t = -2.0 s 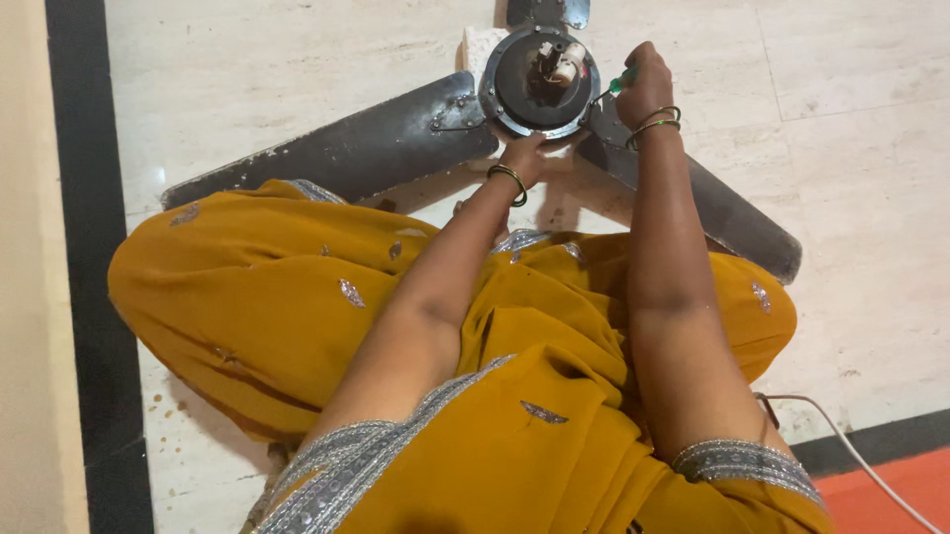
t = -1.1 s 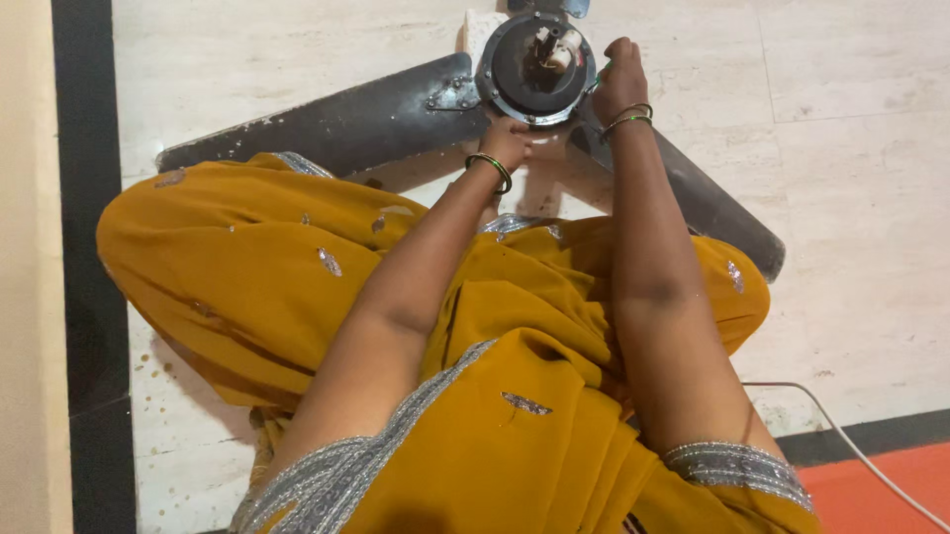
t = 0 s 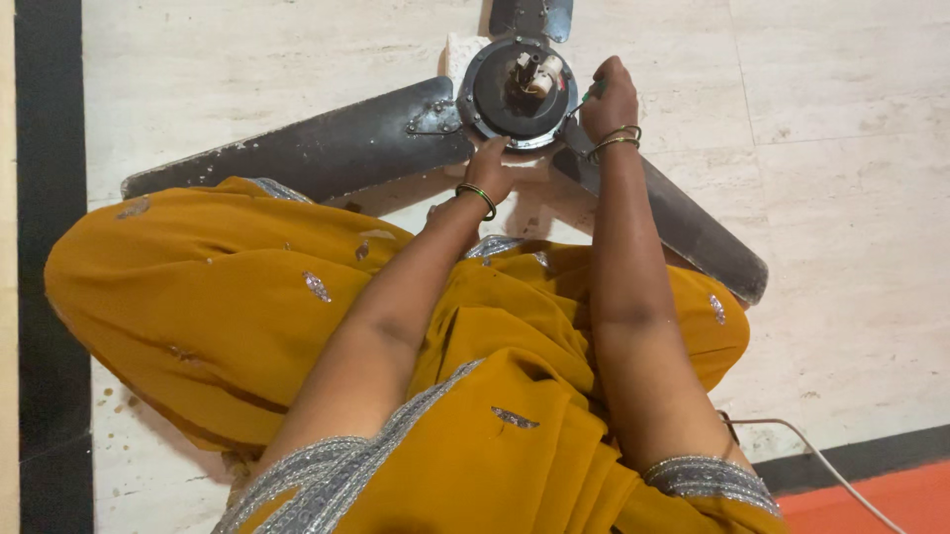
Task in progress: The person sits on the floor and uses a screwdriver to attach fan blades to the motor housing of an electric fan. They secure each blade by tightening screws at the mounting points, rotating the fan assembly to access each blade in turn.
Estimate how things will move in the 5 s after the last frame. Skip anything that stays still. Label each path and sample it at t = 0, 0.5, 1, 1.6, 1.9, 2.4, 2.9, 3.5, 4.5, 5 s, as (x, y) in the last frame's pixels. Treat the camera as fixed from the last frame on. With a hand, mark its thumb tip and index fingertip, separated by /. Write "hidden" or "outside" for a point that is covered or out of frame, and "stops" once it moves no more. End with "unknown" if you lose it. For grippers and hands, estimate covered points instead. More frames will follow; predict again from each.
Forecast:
left hand: (506, 163)/(506, 135) (499, 184)/(510, 144) (497, 180)/(510, 144) (492, 179)/(508, 142) (489, 178)/(507, 139) stops

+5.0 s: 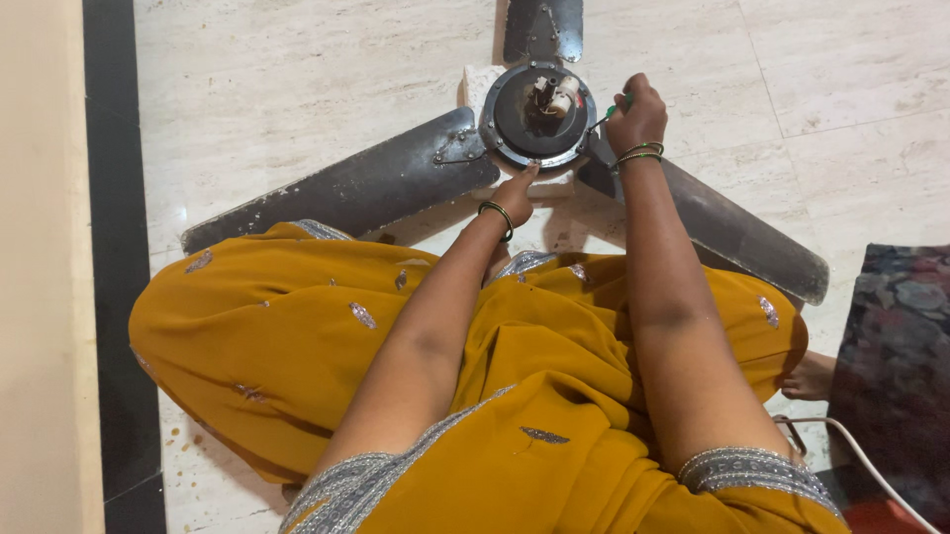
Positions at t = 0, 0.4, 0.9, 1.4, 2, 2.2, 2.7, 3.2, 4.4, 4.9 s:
green-handled screwdriver: (613, 110) (613, 108) (611, 108) (611, 106) (615, 112) (634, 103) (620, 113) (622, 109) hidden hidden
left hand: (518, 199)/(537, 163) (518, 197)/(538, 161) (518, 197)/(538, 160) (516, 199)/(536, 163) (520, 197)/(539, 161) (519, 198)/(537, 163) (520, 199)/(540, 164) (519, 202)/(539, 167) (522, 156)/(530, 148) (541, 211)/(531, 164)
right hand: (623, 99)/(628, 92) (625, 101)/(623, 89) (621, 103)/(623, 89) (620, 101)/(621, 89) (622, 96)/(637, 88) (643, 87)/(656, 80) (622, 101)/(634, 92) (620, 101)/(634, 91) (543, 157)/(542, 144) (587, 142)/(595, 139)

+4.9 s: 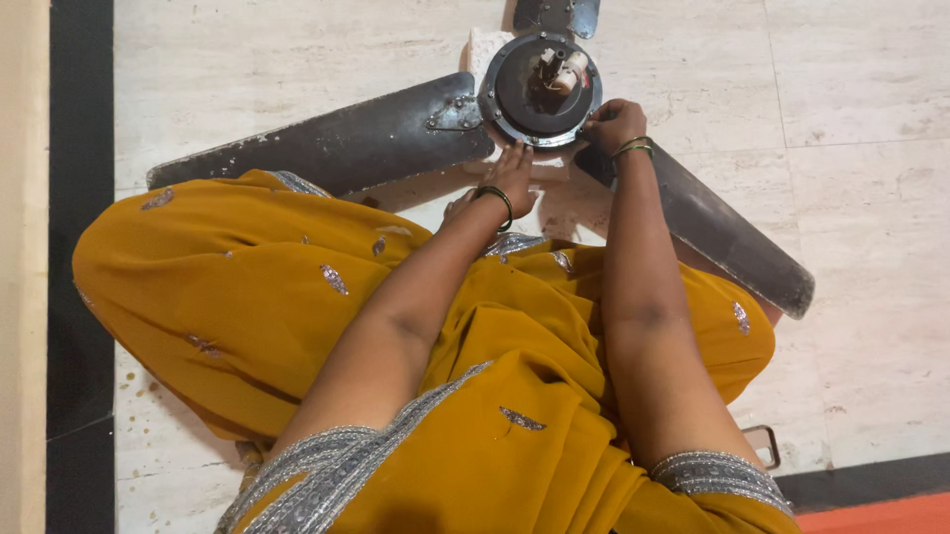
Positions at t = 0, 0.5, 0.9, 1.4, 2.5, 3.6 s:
right hand: (588, 130)/(597, 127) (582, 127)/(586, 122) (581, 130)/(589, 126) (581, 128)/(589, 125) (628, 77)/(639, 63) (611, 81)/(627, 69)

